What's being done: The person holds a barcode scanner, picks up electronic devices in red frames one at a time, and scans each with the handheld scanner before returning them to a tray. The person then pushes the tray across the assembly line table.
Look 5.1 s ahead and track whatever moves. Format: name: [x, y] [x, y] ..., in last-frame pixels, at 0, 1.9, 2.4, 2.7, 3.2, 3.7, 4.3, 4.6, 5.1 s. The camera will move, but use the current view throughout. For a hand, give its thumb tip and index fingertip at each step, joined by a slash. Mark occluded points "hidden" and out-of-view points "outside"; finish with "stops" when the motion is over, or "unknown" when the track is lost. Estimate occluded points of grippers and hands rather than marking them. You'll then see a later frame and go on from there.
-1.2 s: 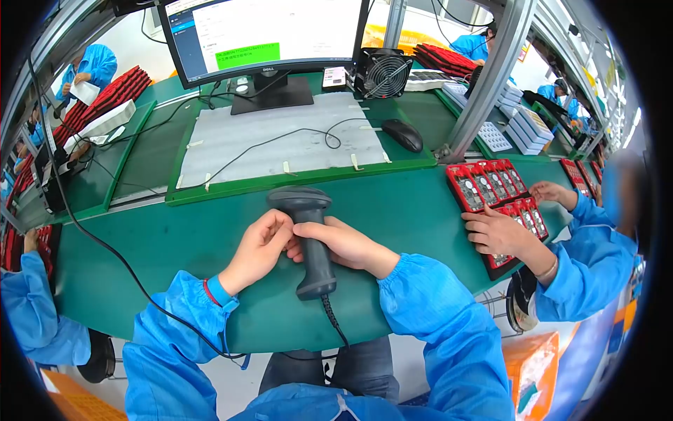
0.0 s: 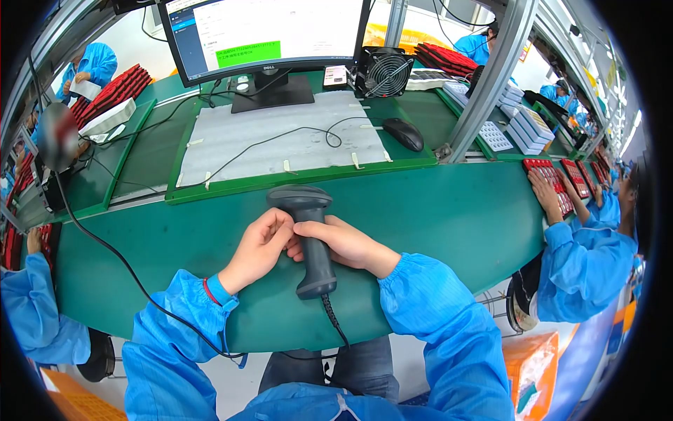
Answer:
dark gray barcode scanner: [308, 232] [304, 229] [305, 228] [306, 228] [305, 227] [305, 228] [305, 230] [306, 231] [269, 305]
right hand: [296, 224]/[287, 238] [297, 224]/[289, 231] [297, 224]/[289, 231] [297, 225]/[289, 232] [297, 225]/[289, 232] [297, 224]/[289, 231] [296, 225]/[288, 232] [296, 226]/[290, 233] [270, 324]/[255, 300]

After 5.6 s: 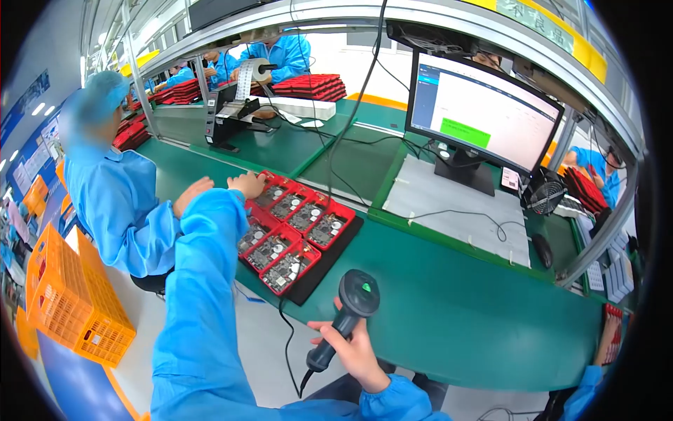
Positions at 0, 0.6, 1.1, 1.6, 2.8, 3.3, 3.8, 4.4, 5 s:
dark gray barcode scanner: [351, 310] [390, 354] [532, 392] [531, 383] [487, 360] [474, 351] [503, 375] [508, 380] [531, 364]
black tray: [291, 234] [322, 269] [476, 327] [490, 328] stops
red-framed electronic device: [249, 182] [249, 182] [249, 182] [452, 282] [501, 289] [503, 291] [456, 269] [444, 269] [444, 269]
red-framed electronic device: [272, 195] [272, 195] [272, 195] [272, 195] [272, 195] [272, 195] [272, 195] [472, 285] [515, 332]
left hand: [265, 177]/[251, 176] [287, 209]/[280, 216] [415, 283]/[416, 271] [437, 297]/[438, 260] [492, 267]/[478, 265] [498, 277]/[477, 269] [468, 312]/[469, 262] [467, 294]/[469, 264] [518, 332]/[523, 309]
right hand: [325, 330]/[341, 300] [361, 378]/[370, 354] [516, 402]/[526, 383] [522, 385]/[528, 377] [460, 393]/[479, 369] [451, 380]/[477, 358] [471, 399]/[490, 378] [479, 405]/[493, 386] [523, 381]/[515, 367]

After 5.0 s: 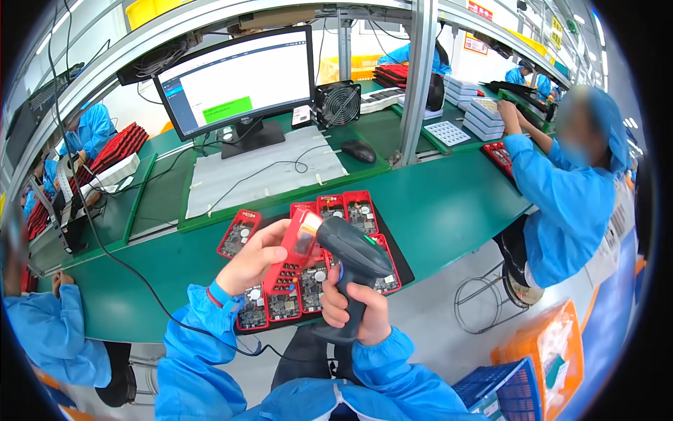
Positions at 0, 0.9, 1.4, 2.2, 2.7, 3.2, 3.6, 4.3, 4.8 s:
dark gray barcode scanner: [352, 265] [313, 291] [375, 292] [386, 256] [335, 285] [341, 281] [331, 276] stops
red-framed electronic device: [293, 250] [290, 225] [269, 229] stops
red-framed electronic device: [302, 209] [302, 209] [302, 209] [325, 230] [324, 213] [309, 213] [323, 215] stops
left hand: [288, 251]/[307, 223] [292, 219]/[276, 214] [308, 237]/[285, 202] [325, 223]/[338, 206] [319, 201]/[302, 198] [307, 205]/[283, 193] [320, 206]/[300, 205] [326, 200]/[299, 194] [320, 202]/[294, 203]
right hand: [354, 287]/[334, 278] [311, 327]/[327, 293] [350, 333]/[359, 300] [388, 268]/[366, 260] [329, 325]/[343, 286] [327, 322]/[343, 289] [323, 315]/[340, 282] stops

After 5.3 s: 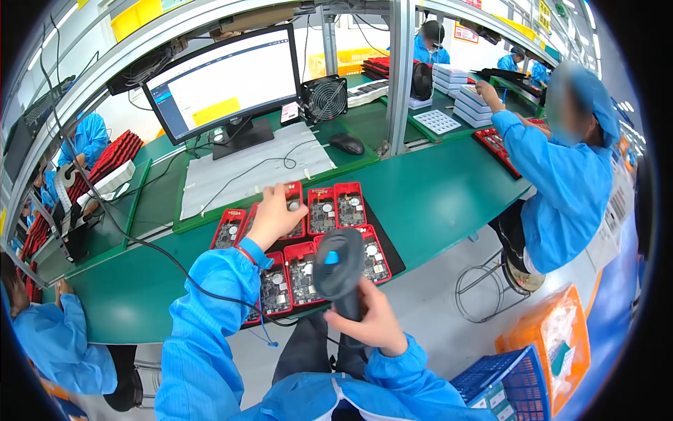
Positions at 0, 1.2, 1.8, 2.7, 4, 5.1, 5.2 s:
dark gray barcode scanner: [341, 274] [403, 259] [345, 277] [359, 274] [417, 257] [358, 262] [364, 266]
red-framed electronic device: [322, 210] [340, 224] [329, 201] [326, 186] hidden hidden hidden
left hand: [304, 209]/[285, 192] [338, 227]/[356, 199] [334, 195]/[309, 187] [336, 196]/[321, 172] [365, 198]/[371, 195] [346, 181]/[327, 188] [362, 181]/[344, 175]
right hand: [328, 314]/[337, 278] [417, 273]/[389, 266] [340, 313]/[354, 277] [347, 311]/[361, 277] [422, 266]/[399, 262] [348, 296]/[366, 267] [350, 299]/[367, 268]

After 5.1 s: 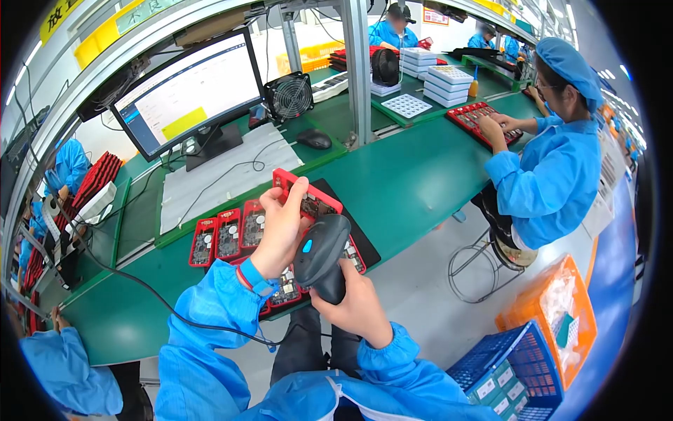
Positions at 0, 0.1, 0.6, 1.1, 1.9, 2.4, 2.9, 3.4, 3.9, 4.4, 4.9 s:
dark gray barcode scanner: [323, 258] [328, 262] [367, 286] [288, 321] [261, 312] [236, 327] [267, 326] [319, 301] [311, 283] [310, 281] [324, 283]
red-framed electronic device: hidden hidden [219, 311] [209, 294] [190, 286] [188, 281] [199, 295] [205, 288] stops
red-framed electronic device: [249, 290] [249, 290] [249, 290] [249, 290] [249, 290] [249, 290] [249, 290] [247, 285] [261, 294] [268, 298] [261, 294]
left hand: [300, 178]/[287, 186] [319, 176]/[304, 172] [290, 251]/[276, 200] [224, 314]/[210, 280] [195, 280]/[194, 267] [200, 275]/[195, 274] [226, 296]/[210, 277] [261, 312]/[238, 256] [265, 331]/[253, 260] [270, 324]/[276, 275] [258, 322]/[273, 310]
right hand: [316, 293]/[332, 262] [317, 296]/[332, 264] [340, 325]/[343, 304] [283, 362]/[277, 340] [264, 363]/[246, 334] [247, 362]/[251, 329] [268, 368]/[263, 333] [305, 344]/[302, 324] [279, 318]/[286, 285] [288, 314]/[285, 281] [298, 307]/[297, 288]

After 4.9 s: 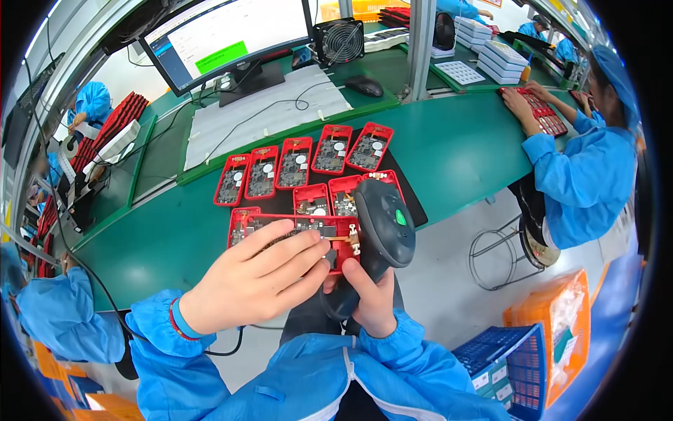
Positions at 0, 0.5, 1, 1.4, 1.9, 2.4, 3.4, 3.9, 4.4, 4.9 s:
dark gray barcode scanner: [379, 237] [378, 237] [357, 249] [305, 281] [301, 270] [408, 255] [408, 243] [409, 242] [406, 233] [338, 267]
red-framed electronic device: [305, 242] [311, 251] [297, 234] [267, 202] [271, 203] [275, 226] [297, 240] [297, 240] [297, 240] hidden
red-framed electronic device: [311, 201] [311, 201] [311, 201] [311, 201] [311, 201] [311, 201] [331, 198] [334, 175] [362, 209] [318, 181]
left hand: [298, 276]/[319, 263] [307, 277]/[320, 234] [278, 228]/[291, 201] [267, 178]/[261, 188] [268, 183]/[261, 191] [299, 211]/[280, 188] [329, 222]/[311, 170] [325, 192]/[318, 154] [330, 226]/[346, 171] [308, 170]/[284, 166]
right hand: [345, 262]/[345, 239] [354, 274]/[346, 237] [363, 278]/[330, 272] [312, 323]/[319, 276] [309, 311]/[320, 269] [379, 305]/[386, 270] [385, 284]/[382, 253] [418, 271]/[388, 241] [410, 261]/[384, 248] [336, 314]/[346, 267]

